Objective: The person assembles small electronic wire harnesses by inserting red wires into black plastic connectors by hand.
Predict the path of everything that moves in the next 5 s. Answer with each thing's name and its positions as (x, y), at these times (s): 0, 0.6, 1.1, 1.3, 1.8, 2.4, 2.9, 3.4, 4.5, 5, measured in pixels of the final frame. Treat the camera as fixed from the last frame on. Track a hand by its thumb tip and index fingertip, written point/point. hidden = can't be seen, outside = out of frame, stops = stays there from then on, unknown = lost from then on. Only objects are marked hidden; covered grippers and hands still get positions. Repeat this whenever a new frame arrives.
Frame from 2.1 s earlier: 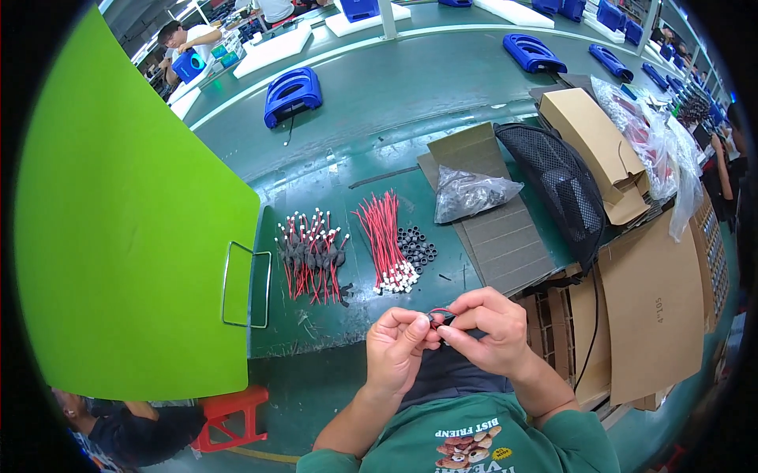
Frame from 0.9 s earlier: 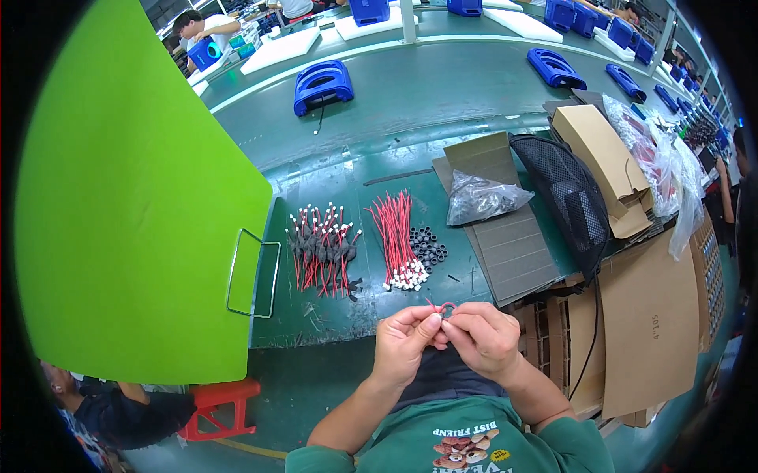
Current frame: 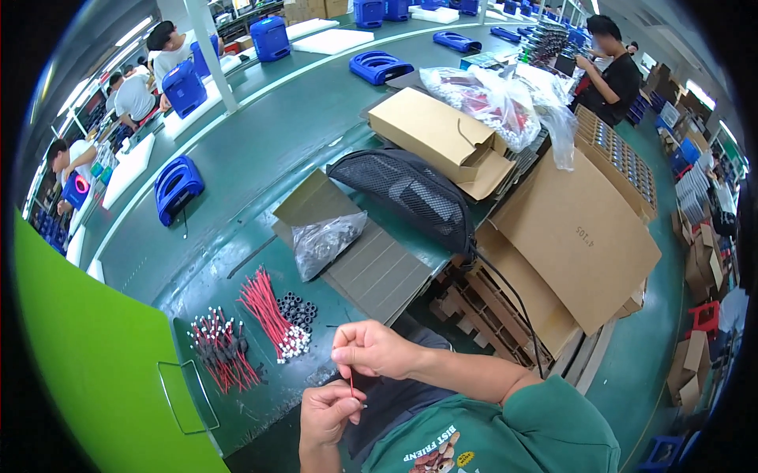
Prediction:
red wire harness with black ring and white plug: (352, 388) (345, 369) (354, 292) (360, 296) (355, 297) (355, 296) (356, 298) (357, 298) (362, 307) (351, 341)
dark gray foam tape strip: (383, 313) (383, 313) (383, 313) (383, 313) (383, 313) (373, 322) (379, 315) (369, 317) (418, 323) (356, 371)
left hand: (359, 399)/(363, 397) (340, 369)/(355, 367) (351, 297)/(354, 302) (356, 303)/(359, 308) (353, 303)/(355, 310) (353, 302)/(355, 307) (355, 302)/(357, 309) (357, 304)/(357, 309) (361, 316)/(364, 320) (350, 349)/(347, 343)
right hand: (333, 355)/(339, 359) (367, 395)/(366, 389) (385, 308)/(380, 301) (387, 314)/(382, 309) (381, 315)/(381, 311) (385, 316)/(381, 308) (396, 315)/(398, 311) (387, 311)/(380, 304) (434, 315)/(437, 309) (377, 355)/(377, 345)

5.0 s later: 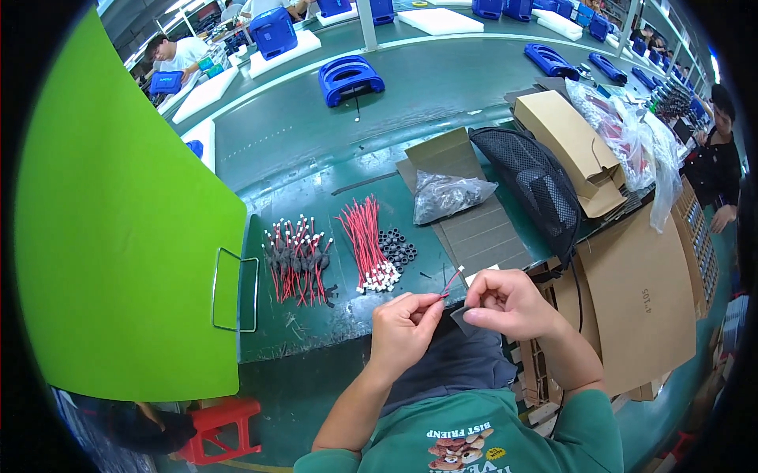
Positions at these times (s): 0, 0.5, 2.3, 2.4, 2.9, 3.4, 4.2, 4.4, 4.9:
red wire harness with black ring and white plug: (444, 294) (443, 307) (442, 308) (445, 309) (442, 306) (446, 307) (439, 337) (426, 341) (314, 272)
dark gray foam tape strip: (464, 318) (450, 311) (450, 311) (450, 311) (448, 309) (448, 308) (439, 337) (427, 341) (315, 271)
left hand: (440, 301)/(439, 295) (435, 315)/(436, 306) (439, 309)/(445, 298) (440, 308)/(447, 297) (449, 307)/(447, 298) (443, 310)/(445, 306) (437, 331)/(453, 341) (422, 334)/(440, 342) (318, 267)/(310, 274)
right hand: (472, 315)/(476, 305) (453, 311)/(456, 296) (466, 308)/(463, 308) (464, 308)/(462, 306) (461, 308)/(457, 302) (458, 309)/(453, 298) (442, 333)/(441, 325) (423, 328)/(424, 325) (409, 329)/(399, 316)

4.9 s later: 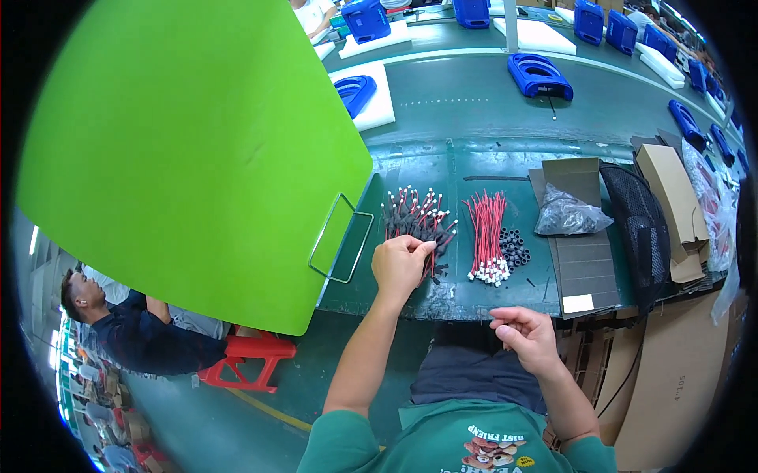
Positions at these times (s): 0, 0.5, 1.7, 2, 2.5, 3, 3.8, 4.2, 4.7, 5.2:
red wire harness with black ring and white plug: (431, 245) (454, 252) (445, 234) stops
dark gray foam tape strip: (431, 245) hidden (445, 234) stops
red wire with white plug: hidden hidden (493, 307) (551, 309) (560, 320) (548, 318) (536, 322) (526, 320) (541, 334) (531, 332)
small black ring: hidden hidden hidden hidden hidden hidden (530, 303) (526, 316) (532, 341) (523, 325)
left hand: (434, 242)/(423, 246) (457, 254)/(450, 247) (492, 325)/(491, 318) (513, 335)/(514, 321) (511, 249)/(508, 241) (506, 248)/(504, 243) (523, 299)/(531, 289) (522, 304)/(526, 303) (530, 334)/(533, 334) (515, 316)/(520, 319)
right hand: (500, 327)/(495, 312) (508, 332)/(503, 321) (514, 317)/(503, 309) (558, 291)/(546, 283) (563, 307)/(554, 300) (552, 308)/(542, 303) (535, 318)/(527, 323) (529, 332)/(521, 327) (567, 302)/(559, 307) (557, 336)/(557, 331)

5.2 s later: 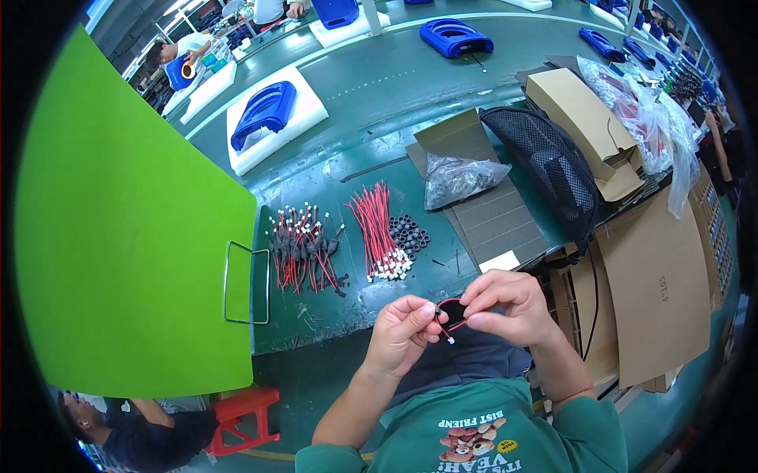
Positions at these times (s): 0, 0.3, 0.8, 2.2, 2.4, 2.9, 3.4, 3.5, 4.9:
red wire with white plug: (445, 317) (446, 314) (445, 307) (460, 334) (460, 331) (460, 337) (466, 325) (462, 328) (491, 272)
small black ring: (437, 311) (437, 312) (437, 311) hidden (456, 328) (453, 332) hidden hidden (493, 270)
left hand: (425, 305)/(431, 306) (424, 307)/(429, 307) (425, 309)/(429, 310) (449, 328)/(457, 325) (450, 327)/(457, 326) (447, 328)/(456, 328) (459, 332)/(471, 332) (456, 343)/(464, 340) (494, 275)/(495, 271)
right hand: (475, 314)/(473, 309) (462, 320)/(468, 316) (458, 320)/(462, 316) (458, 316)/(448, 306) (457, 301)/(448, 295) (456, 316)/(453, 313) (472, 273)/(471, 266) (466, 280)/(467, 268) (517, 294)/(522, 285)

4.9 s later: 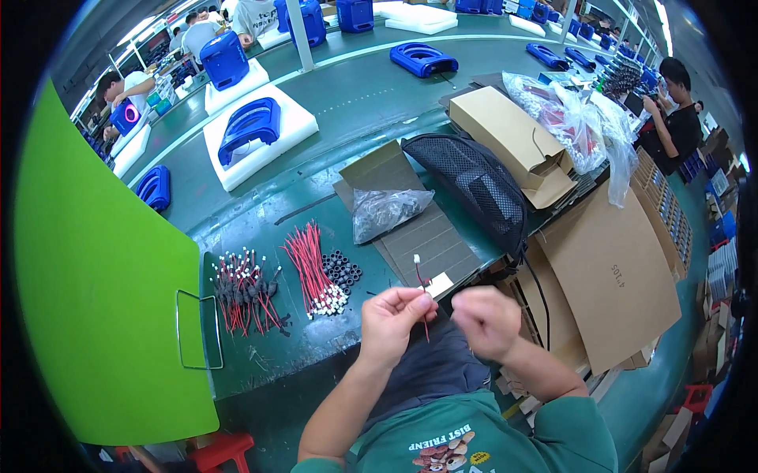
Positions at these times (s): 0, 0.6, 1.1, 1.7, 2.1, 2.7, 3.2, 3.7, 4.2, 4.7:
red wire with white plug: (424, 296) (420, 298) (402, 329) (392, 319) (397, 323) (410, 339) (409, 338) (421, 323) (417, 285) (424, 280)
small black ring: (426, 293) (420, 299) (401, 330) (392, 319) (395, 322) hidden hidden (420, 324) (415, 285) (424, 280)
left hand: (427, 298)/(429, 294) (424, 310)/(427, 304) (391, 328)/(397, 308) (383, 325)/(395, 307) (386, 326)/(393, 311) (404, 334)/(412, 328) (402, 342)/(414, 340) (415, 325)/(424, 323) (412, 287)/(421, 288) (422, 280)/(429, 286)
right hand: (452, 313)/(455, 304) (446, 302)/(435, 289) (420, 331)/(415, 324) (407, 336)/(405, 329) (406, 334)/(405, 336) (411, 316)/(410, 319) (411, 318)/(413, 324) (436, 280)/(432, 278) (450, 279)/(454, 270) (466, 262)/(469, 262)

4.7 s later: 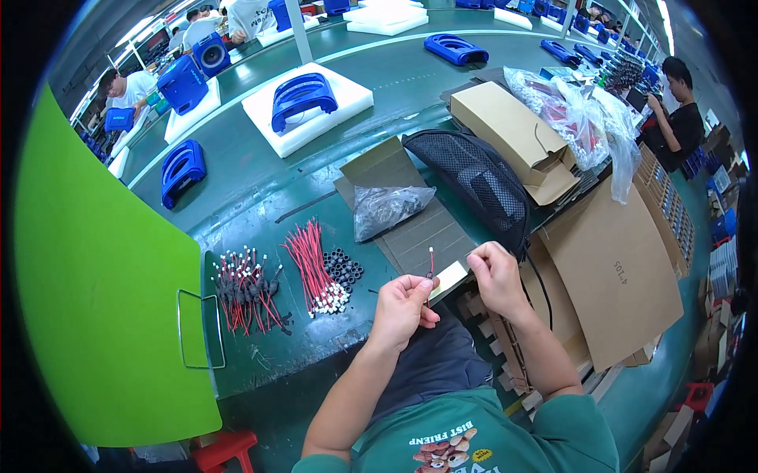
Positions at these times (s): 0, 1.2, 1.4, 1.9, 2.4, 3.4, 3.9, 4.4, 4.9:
red wire with white plug: (430, 277) (428, 320) (440, 331) (431, 332) (419, 328) (409, 331) (408, 330) (406, 330) (397, 332)
small black ring: (430, 277) (428, 320) (440, 331) hidden hidden hidden hidden hidden hidden
dark gray foam tape strip: (474, 263) (450, 309) (447, 311) (435, 337) (427, 334) (426, 348) (414, 337) (411, 337) (403, 331)
left hand: (429, 277)/(435, 283) (421, 315)/(430, 317) (427, 330)/(438, 336) (410, 332)/(427, 336) (395, 322)/(420, 329) (401, 332)/(413, 331) (400, 331)/(411, 325) (394, 330)/(404, 320) (399, 334)/(400, 327)
right hand: (472, 258)/(475, 259) (477, 300)/(485, 295) (470, 296)/(482, 291) (464, 327)/(464, 325) (458, 324)/(464, 321) (451, 327)/(442, 315) (420, 328)/(425, 329) (417, 333)/(422, 329) (415, 332)/(411, 320)

